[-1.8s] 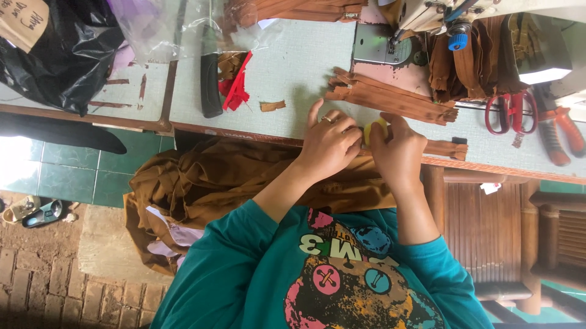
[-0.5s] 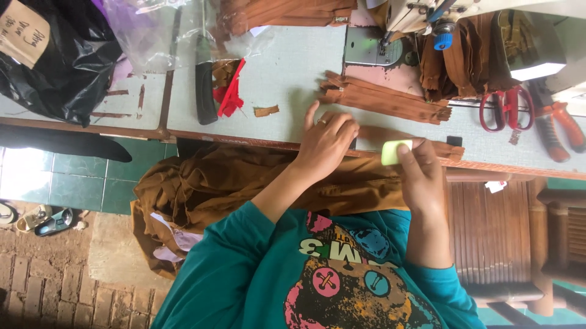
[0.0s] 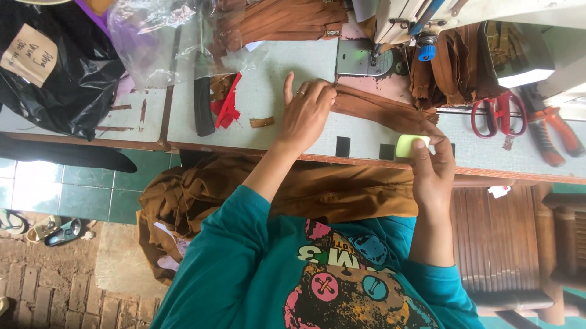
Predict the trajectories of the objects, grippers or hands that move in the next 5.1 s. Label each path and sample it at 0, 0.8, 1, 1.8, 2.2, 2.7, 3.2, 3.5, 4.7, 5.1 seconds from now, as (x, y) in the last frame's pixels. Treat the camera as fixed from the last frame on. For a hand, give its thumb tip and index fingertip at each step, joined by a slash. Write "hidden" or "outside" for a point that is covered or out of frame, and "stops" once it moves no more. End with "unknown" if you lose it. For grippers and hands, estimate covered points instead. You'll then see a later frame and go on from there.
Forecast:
yellow tailor's chalk: (411, 146) (455, 143) (455, 144) (413, 131) (406, 133) (370, 178) (405, 160) (410, 164) (416, 172) (417, 171)
brown zipper: hidden hidden hidden hidden (300, 26) (363, 119) (389, 149) stops
left hand: (331, 100)/(331, 96) (390, 122)/(392, 122) (392, 117)/(393, 116) (308, 44)/(325, 16) (304, 24)/(305, 25) (366, 109)/(358, 107) (358, 147)/(353, 142) (353, 147)/(350, 144) (346, 151)/(349, 147) (347, 151)/(348, 150)
right hand: (422, 142)/(421, 145) (469, 140)/(463, 143) (467, 141)/(461, 144) (423, 131)/(425, 131) (415, 132)/(416, 133) (375, 168)/(369, 176) (406, 155)/(414, 156) (417, 160)/(426, 161) (424, 169)/(422, 172) (427, 168)/(431, 157)

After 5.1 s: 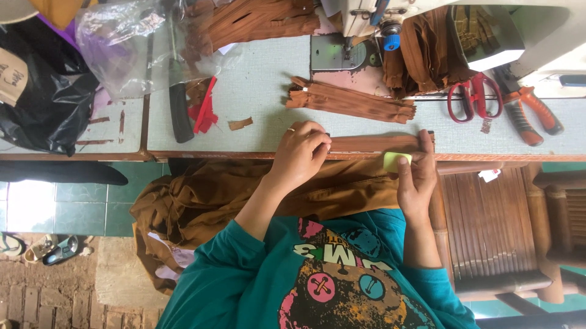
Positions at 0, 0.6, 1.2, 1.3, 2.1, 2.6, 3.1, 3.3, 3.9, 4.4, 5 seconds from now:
yellow tailor's chalk: (396, 162) (396, 161) (336, 142) (336, 142) (336, 150) (362, 145) (366, 111) (362, 115) (364, 110) (362, 114) (360, 118)
brown zipper: (366, 144) (365, 143) (364, 142) (363, 143) (368, 142) (364, 143) (355, 101) (343, 98) (350, 101) stops
left hand: (327, 147)/(327, 146) (323, 145)/(324, 146) (322, 145)/(323, 143) (322, 144)/(323, 143) (322, 144)/(324, 142) (321, 144)/(323, 144) (317, 102)/(318, 100) (302, 81)/(299, 66) (290, 4)/outside outside outside
right hand: (406, 158)/(409, 147) (404, 156)/(403, 158) (342, 136)/(342, 126) (341, 136)/(341, 125) (341, 145)/(342, 136) (367, 141)/(371, 133) (375, 109)/(377, 111) (373, 112)/(377, 112) (366, 116)/(376, 111) (363, 117)/(382, 135) (362, 121)/(371, 129)

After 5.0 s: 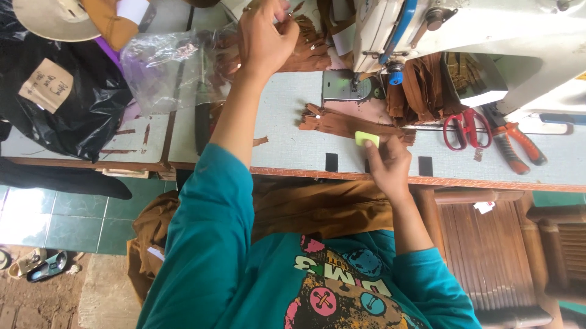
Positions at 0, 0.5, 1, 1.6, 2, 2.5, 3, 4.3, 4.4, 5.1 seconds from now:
yellow tailor's chalk: (366, 140) (356, 172) (392, 156) (454, 171) (422, 192) (427, 188) (428, 186) (343, 160) (344, 159) (344, 166)
brown zipper: (288, 16) (361, 126) (367, 164) (377, 162) (372, 165) (372, 166) (374, 165) (362, 165) stops
left hand: (286, 22)/(278, 24) (327, 112)/(315, 87) (340, 162)/(340, 148) (387, 175)/(394, 156) (406, 188)/(420, 167) (407, 188)/(418, 171) (341, 170)/(341, 162) (327, 162)/(328, 161) stops
right hand: (369, 142)/(376, 150) (360, 169)/(356, 168) (396, 157)/(396, 159) (460, 173)/(461, 170) (427, 190)/(427, 190) (435, 184)/(431, 186) (436, 184)/(432, 186) (349, 157)/(351, 146) (350, 157)/(351, 146) (349, 164)/(351, 155)

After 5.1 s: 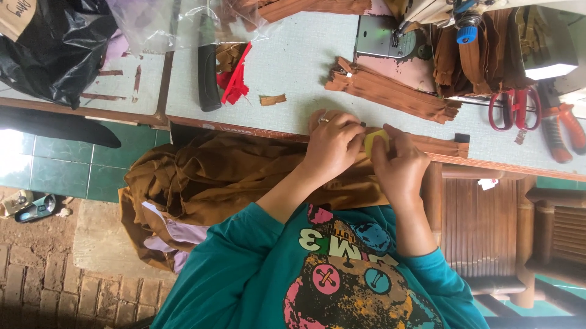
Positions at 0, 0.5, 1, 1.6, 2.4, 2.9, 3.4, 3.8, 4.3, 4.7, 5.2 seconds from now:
yellow tailor's chalk: (375, 141) (400, 138) (431, 125) (416, 119) (416, 163) (443, 141) (434, 159) (434, 158) (441, 157) (443, 156) (448, 151)
brown zipper: (401, 141) (397, 141) (390, 96) stops
brown zipper: hidden hidden hidden hidden (416, 84) (411, 145) (412, 141) (411, 145) (406, 145) (402, 144) (399, 143)
left hand: (360, 134)/(362, 134) (360, 133)/(364, 134) (370, 90)/(373, 92) outside (407, 70)/(403, 61) (375, 142)/(371, 133) (373, 140)/(370, 138) (372, 139)/(370, 139) (368, 140)/(367, 135) (361, 137)/(367, 129) (360, 138)/(362, 136)
right hand: (381, 139)/(385, 129) (406, 137)/(417, 124) (444, 125)/(436, 128) (424, 125)/(433, 108) (423, 159)/(419, 156) (452, 141)/(451, 147) (437, 160)/(451, 149) (437, 158)/(439, 162) (445, 157)/(446, 157) (448, 155)/(450, 152) (458, 152)/(461, 150)

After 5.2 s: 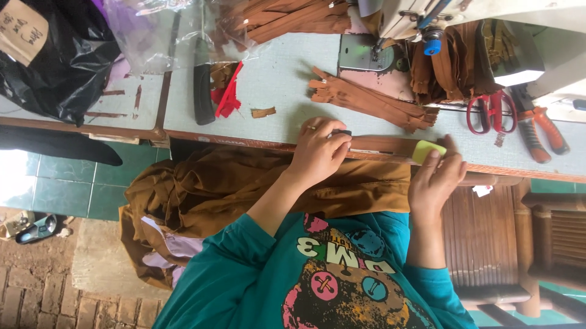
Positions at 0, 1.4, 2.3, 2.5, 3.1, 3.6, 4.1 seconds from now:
yellow tailor's chalk: (428, 153) (360, 147) (410, 111) (411, 117) (387, 121) (352, 83) (414, 133)
brown zipper: (383, 146) (385, 143) (372, 99) (373, 99) (370, 85) stops
brown zipper: hidden hidden hidden hidden hidden (340, 22) (384, 128)
left hand: (346, 143)/(348, 142) (344, 142)/(346, 141) (345, 93)/(342, 82) (311, 38)/(317, 30) (290, 11)/(301, 7) (332, 42)/(327, 12) (367, 120)/(367, 127)
right hand: (438, 153)/(441, 151) (363, 144)/(368, 136) (417, 106)/(418, 109) (420, 120)/(424, 123) (394, 122)/(402, 122) (358, 74)/(361, 81) (421, 136)/(430, 134)

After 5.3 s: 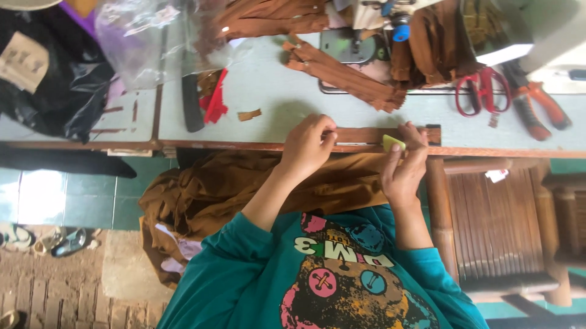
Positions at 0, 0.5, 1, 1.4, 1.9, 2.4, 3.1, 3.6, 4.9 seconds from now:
yellow tailor's chalk: (394, 144) (407, 141) (416, 138) (414, 136) (346, 132) (346, 127) (344, 140) (378, 130) (356, 98)
brown zipper: (368, 136) (372, 137) (373, 137) (371, 137) (370, 136) (369, 136) (372, 135) (349, 129) (342, 73)
left hand: (334, 136)/(333, 131) (337, 141)/(335, 136) (334, 142)/(333, 138) (331, 139)/(332, 136) (329, 138)/(331, 137) (327, 138)/(330, 137) (330, 136)/(330, 134) (325, 125)/(331, 124) (246, 38)/(258, 32)
right hand: (395, 143)/(401, 138) (409, 140)/(415, 139) (422, 136)/(425, 138) (421, 132)/(426, 135) (350, 130)/(354, 119) (350, 126)/(354, 115) (349, 139)/(351, 131) (386, 124)/(384, 123) (355, 102)/(368, 101)

